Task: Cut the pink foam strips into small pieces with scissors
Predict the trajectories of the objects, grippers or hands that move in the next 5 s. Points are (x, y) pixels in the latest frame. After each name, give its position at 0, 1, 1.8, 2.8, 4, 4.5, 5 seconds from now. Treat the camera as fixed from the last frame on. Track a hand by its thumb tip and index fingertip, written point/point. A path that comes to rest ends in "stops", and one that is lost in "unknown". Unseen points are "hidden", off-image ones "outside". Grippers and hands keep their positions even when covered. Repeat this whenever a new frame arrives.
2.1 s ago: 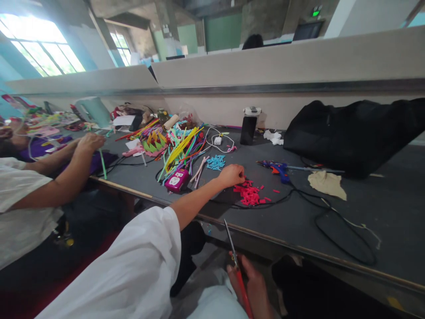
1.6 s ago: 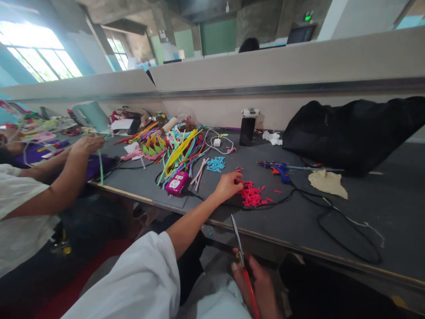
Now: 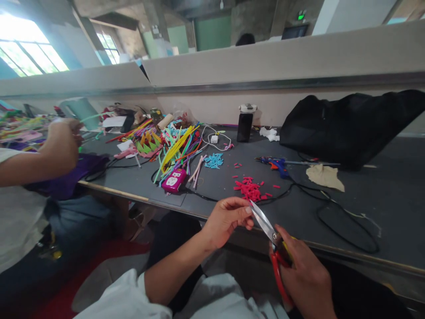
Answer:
red-handled scissors: (276, 244) (273, 243) (270, 244) (262, 254) (260, 249) (261, 255) (260, 257)
small pink foam piece: (250, 204) (246, 205) (248, 204) (232, 214) hidden (236, 213) (236, 215)
left hand: (253, 210)/(251, 208) (249, 209)/(248, 209) (252, 208)/(250, 211) (233, 219)/(233, 222) (243, 260)/(245, 263) (239, 218)/(238, 222) (240, 220)/(239, 222)
right hand: (278, 247)/(276, 228) (273, 247)/(272, 229) (270, 248)/(269, 229) (257, 252)/(257, 237) (250, 250)/(253, 233) (254, 254)/(255, 236) (254, 256)/(253, 239)

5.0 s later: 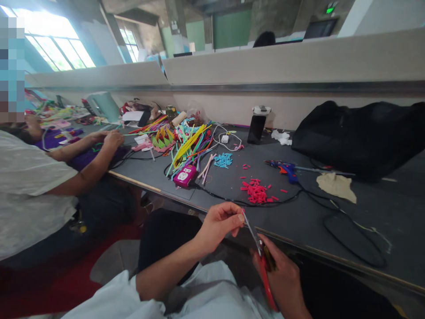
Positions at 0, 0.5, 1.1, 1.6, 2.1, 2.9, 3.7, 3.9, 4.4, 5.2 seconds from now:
red-handled scissors: (261, 253) (261, 254) (258, 267) (252, 265) (259, 260) (260, 253) stops
small pink foam piece: (242, 212) (243, 213) (241, 260) hidden hidden (245, 211) (245, 211) (244, 211) (239, 212) (241, 213)
left hand: (246, 217)/(244, 219) (246, 217)/(245, 221) (238, 268)/(238, 265) (239, 269)/(241, 267) (241, 257)/(244, 259) (247, 215)/(245, 218) (249, 215)/(245, 217) (247, 215)/(244, 217) (242, 216)/(239, 218) (243, 217)/(241, 219)
right hand: (256, 251)/(256, 236) (259, 252)/(256, 239) (251, 260)/(249, 239) (248, 263)/(241, 244) (252, 252)/(250, 235) (258, 254)/(256, 234) (259, 253)/(256, 236) (258, 254)/(256, 237) (255, 255)/(254, 237) (256, 256)/(254, 240)

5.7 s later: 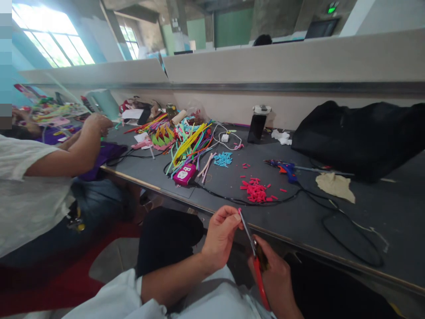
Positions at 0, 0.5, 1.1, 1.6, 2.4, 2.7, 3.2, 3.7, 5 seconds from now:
red-handled scissors: (255, 253) (256, 253) (255, 255) (255, 256) (249, 264) (253, 261) (256, 254) (255, 253) (252, 255)
small pink foam piece: (240, 212) (240, 211) (240, 211) (231, 219) hidden hidden (239, 216) (241, 211) (228, 212)
left hand: (241, 215)/(239, 218) (242, 216)/(240, 218) (242, 216)/(240, 219) (232, 225)/(232, 227) (239, 262)/(240, 261) (236, 259)/(244, 264) (241, 221)/(239, 223) (244, 214)/(241, 217) (230, 215)/(228, 217)
right hand: (254, 254)/(253, 238) (254, 254)/(253, 238) (253, 254)/(250, 238) (248, 253)/(247, 241) (247, 263)/(239, 243) (247, 256)/(242, 241) (253, 252)/(253, 235) (255, 254)/(255, 236) (248, 252)/(247, 243)

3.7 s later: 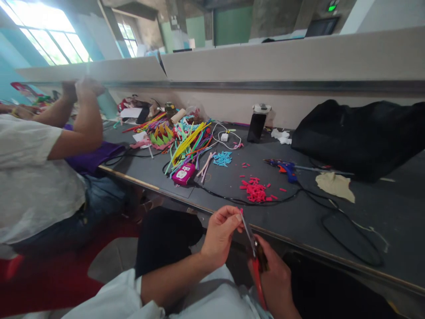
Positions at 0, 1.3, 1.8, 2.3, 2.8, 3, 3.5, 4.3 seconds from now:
red-handled scissors: (255, 253) (252, 255) (247, 261) (253, 258) (250, 258) (249, 259) (271, 245) (266, 238)
small pink foam piece: (241, 212) (228, 212) (226, 223) (247, 164) stops
small pink foam piece: hidden hidden hidden hidden hidden hidden (254, 183) (254, 196)
left hand: (244, 215)/(241, 217) (230, 215)/(227, 218) (223, 226)/(226, 227) (244, 165)/(245, 166) (244, 173)/(244, 173) (243, 176)/(244, 177) (253, 185)/(252, 189) (253, 199)/(252, 200)
right hand: (255, 255)/(254, 237) (247, 253)/(246, 243) (242, 258)/(240, 245) (247, 256)/(245, 242) (245, 256)/(243, 242) (245, 256)/(243, 242) (264, 240)/(269, 227) (263, 239)/(267, 223)

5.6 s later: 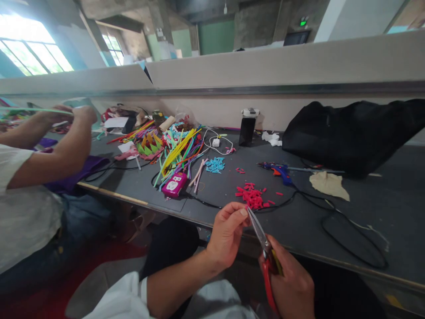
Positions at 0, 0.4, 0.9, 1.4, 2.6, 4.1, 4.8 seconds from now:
red-handled scissors: (268, 253) (260, 258) (255, 266) (249, 272) (257, 265) (255, 264) (253, 279)
small pink foam piece: (247, 207) (238, 210) (238, 258) hidden (232, 219) (234, 222) (236, 269)
left hand: (247, 211)/(247, 212) (238, 212)/(238, 216) (243, 255)/(240, 259) (240, 272)/(237, 275) (234, 222)/(233, 226) (236, 226)/(235, 228) (236, 274)/(236, 275)
right hand: (266, 256)/(265, 237) (258, 258)/(257, 243) (251, 260)/(251, 240) (249, 273)/(238, 250) (253, 260)/(254, 240) (256, 266)/(252, 248) (247, 272)/(242, 249)

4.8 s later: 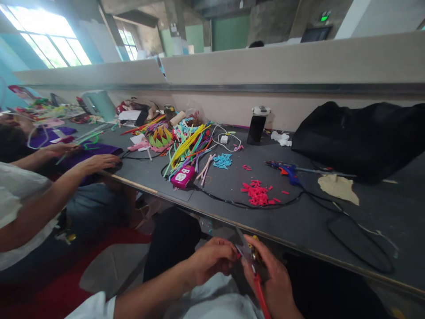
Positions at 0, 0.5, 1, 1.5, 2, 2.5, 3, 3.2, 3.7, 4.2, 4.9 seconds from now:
red-handled scissors: (254, 266) (251, 264) (252, 262) (259, 255) (258, 254) (258, 254) (256, 255) (255, 255) stops
small pink foam piece: (238, 255) (236, 241) (234, 227) (233, 213) (241, 211) (241, 212) (240, 213) (239, 213) (235, 215) stops
left hand: (239, 259)/(238, 261) (241, 262)/(242, 262) (238, 261)/(247, 266) (234, 219)/(232, 220) (243, 216)/(242, 218) (244, 217)/(242, 219) (242, 217)/(241, 218) (241, 218)/(240, 219) (236, 218)/(236, 221) (234, 219)/(233, 223) (237, 220)/(238, 224)
right hand: (249, 259)/(245, 238) (251, 264)/(240, 242) (251, 263)/(244, 240) (254, 250)/(258, 235) (258, 255)/(257, 236) (258, 255)/(256, 239) (257, 257)/(253, 239) (255, 257)/(252, 240) stops

